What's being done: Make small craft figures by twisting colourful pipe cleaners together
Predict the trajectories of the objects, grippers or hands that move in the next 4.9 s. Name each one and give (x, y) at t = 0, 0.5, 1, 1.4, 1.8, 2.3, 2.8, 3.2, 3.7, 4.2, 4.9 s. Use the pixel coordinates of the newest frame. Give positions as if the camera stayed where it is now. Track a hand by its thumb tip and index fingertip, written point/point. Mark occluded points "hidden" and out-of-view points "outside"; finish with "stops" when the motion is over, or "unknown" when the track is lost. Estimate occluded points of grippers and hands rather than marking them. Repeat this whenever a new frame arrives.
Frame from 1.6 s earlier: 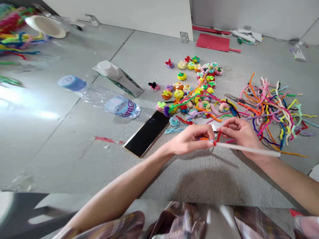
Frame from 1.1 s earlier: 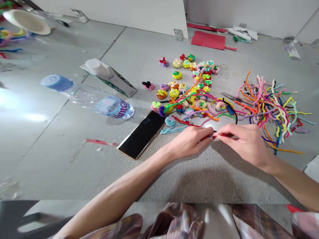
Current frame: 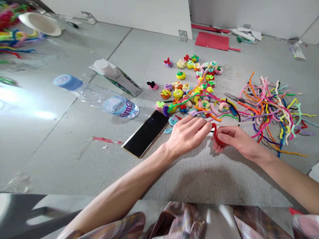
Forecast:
white stick wrapped with colourful pipe cleaners: (215, 127) (216, 128) (220, 139) (218, 133) (216, 127) (218, 141) (217, 126) (216, 125) (217, 128) (217, 130) (217, 131)
left hand: (209, 127)/(207, 131) (213, 129)/(214, 127) (217, 141)/(218, 143) (214, 135)/(212, 138) (211, 127)/(212, 130) (214, 142)/(216, 143) (213, 127)/(213, 131) (211, 127)/(211, 130) (214, 130)/(214, 133) (214, 130)/(213, 134) (213, 131)/(212, 135)
right hand: (214, 136)/(213, 144) (213, 135)/(220, 145) (218, 134)/(223, 139) (222, 133)/(219, 139) (219, 136)/(212, 133) (221, 137)/(222, 142) (221, 129)/(221, 136) (220, 130)/(219, 133) (218, 129)/(219, 131) (219, 131)/(218, 133) (218, 133)/(219, 135)

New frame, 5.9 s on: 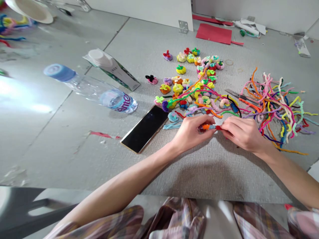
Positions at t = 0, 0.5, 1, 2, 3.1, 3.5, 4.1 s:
left hand: (213, 128)/(214, 127) (214, 130)/(214, 133) (215, 129)/(215, 129) (218, 129)/(216, 133) (215, 128)/(214, 132) (217, 132)/(215, 136) (217, 132)/(214, 134)

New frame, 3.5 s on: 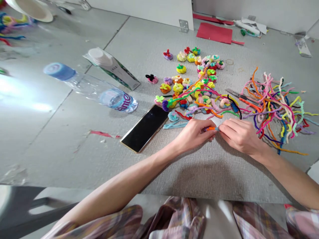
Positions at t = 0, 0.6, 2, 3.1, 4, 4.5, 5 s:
left hand: (217, 132)/(215, 136) (217, 132)/(214, 134) (216, 130)/(214, 132) (213, 125)/(212, 129) (215, 130)/(214, 130) (215, 129)/(212, 134) (218, 134)/(214, 134)
right hand: (221, 129)/(221, 133) (219, 130)/(220, 134) (220, 131)/(220, 133) (219, 129)/(218, 128) (221, 130)/(219, 132) (221, 130)/(220, 135) (220, 133)/(227, 140)

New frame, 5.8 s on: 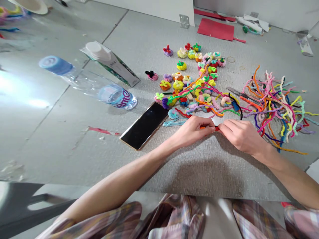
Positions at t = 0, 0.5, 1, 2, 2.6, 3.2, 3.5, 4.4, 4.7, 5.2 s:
white stick wrapped with colourful pipe cleaners: (216, 129) (216, 126) (218, 124) (220, 125) (221, 125) (220, 127) (220, 126) (220, 124) stops
left hand: (214, 129)/(212, 136) (216, 128)/(216, 125) (215, 125)/(215, 125) (216, 126)/(214, 126) (216, 125)/(214, 126) (219, 129)/(216, 129) (220, 128)/(216, 128) (218, 126)/(213, 128) (217, 125)/(212, 126) (218, 125)/(213, 124)
right hand: (221, 129)/(222, 132) (222, 127)/(224, 129) (223, 126)/(221, 126) (221, 128)/(221, 128) (224, 126)/(225, 129) (221, 130)/(221, 132) (223, 128)/(224, 130) (224, 125)/(226, 127) (226, 124)/(223, 126) (228, 125)/(225, 125)

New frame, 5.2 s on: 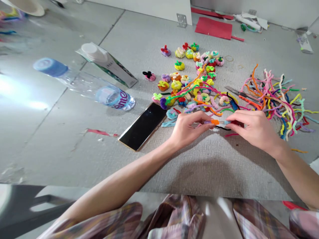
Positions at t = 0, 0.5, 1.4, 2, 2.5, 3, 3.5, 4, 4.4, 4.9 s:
white stick wrapped with colourful pipe cleaners: (218, 122) (220, 130) (221, 130) (220, 130) (219, 128) (220, 129) (219, 129) (219, 127) (218, 128) (218, 126)
left hand: (216, 124)/(211, 124) (216, 130)/(217, 127) (214, 130)/(215, 130) (216, 131)/(216, 132) (216, 129)/(213, 131) (216, 132)/(218, 135) (218, 133)/(219, 129) (219, 128)/(214, 129) (217, 129)/(213, 132) (217, 125)/(212, 128)
right hand: (227, 124)/(224, 125) (218, 131)/(220, 134) (217, 132)/(220, 133) (218, 129)/(226, 138) (218, 131)/(221, 131) (219, 129)/(221, 134) (221, 131)/(221, 131) (221, 130)/(223, 132) (220, 131)/(221, 133) (224, 127)/(223, 131)

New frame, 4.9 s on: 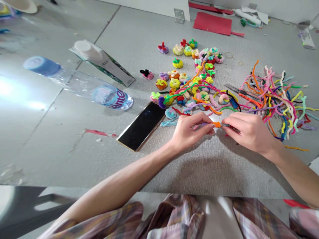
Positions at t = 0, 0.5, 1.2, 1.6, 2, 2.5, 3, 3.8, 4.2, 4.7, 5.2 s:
left hand: (216, 124)/(212, 127) (218, 132)/(214, 131) (219, 132)/(214, 130) (221, 131)/(216, 129) (219, 129)/(214, 127) (217, 134)/(219, 133) (216, 131)/(218, 130) (217, 130)/(216, 129) (218, 132)/(219, 132) (218, 130)/(217, 130) (218, 128)/(214, 129)
right hand: (224, 126)/(223, 130) (220, 130)/(220, 134) (222, 132)/(227, 137) (226, 132)/(233, 137) (233, 129)/(239, 135) (219, 130)/(220, 132) (223, 130)/(223, 131) (224, 128)/(225, 132) (220, 130)/(226, 137) (222, 129)/(224, 132) (225, 128)/(224, 131)

